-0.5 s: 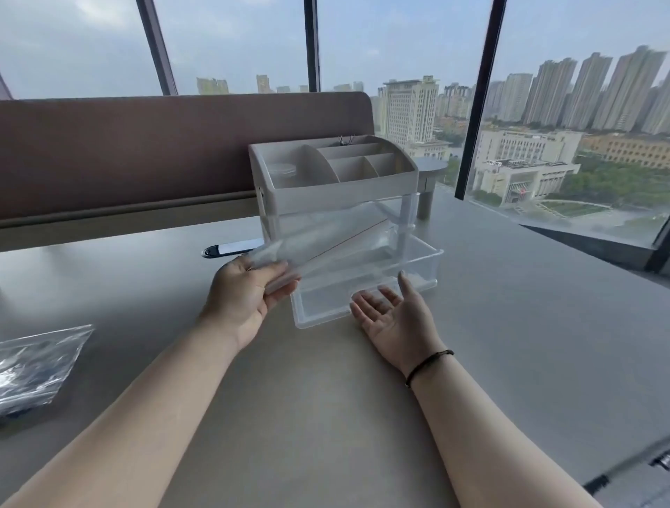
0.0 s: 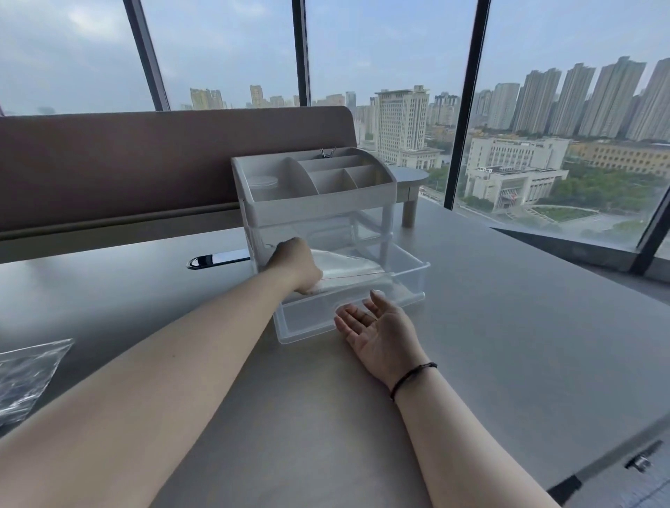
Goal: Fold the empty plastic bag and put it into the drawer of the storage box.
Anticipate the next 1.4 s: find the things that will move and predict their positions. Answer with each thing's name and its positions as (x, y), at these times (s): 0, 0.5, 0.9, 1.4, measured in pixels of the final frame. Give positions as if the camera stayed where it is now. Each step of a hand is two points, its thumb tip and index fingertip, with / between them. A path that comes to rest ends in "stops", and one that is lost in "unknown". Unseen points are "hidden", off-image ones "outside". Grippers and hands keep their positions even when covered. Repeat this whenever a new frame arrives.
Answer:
folded clear plastic bag: (337, 270) (340, 275) (339, 286) (330, 280)
left hand: (316, 274)/(308, 273) (308, 288)/(311, 290) (305, 283)/(294, 278) (293, 289)/(283, 281)
right hand: (364, 294)/(354, 301) (363, 292)/(354, 301) (363, 293)/(356, 303) (352, 288)/(347, 291)

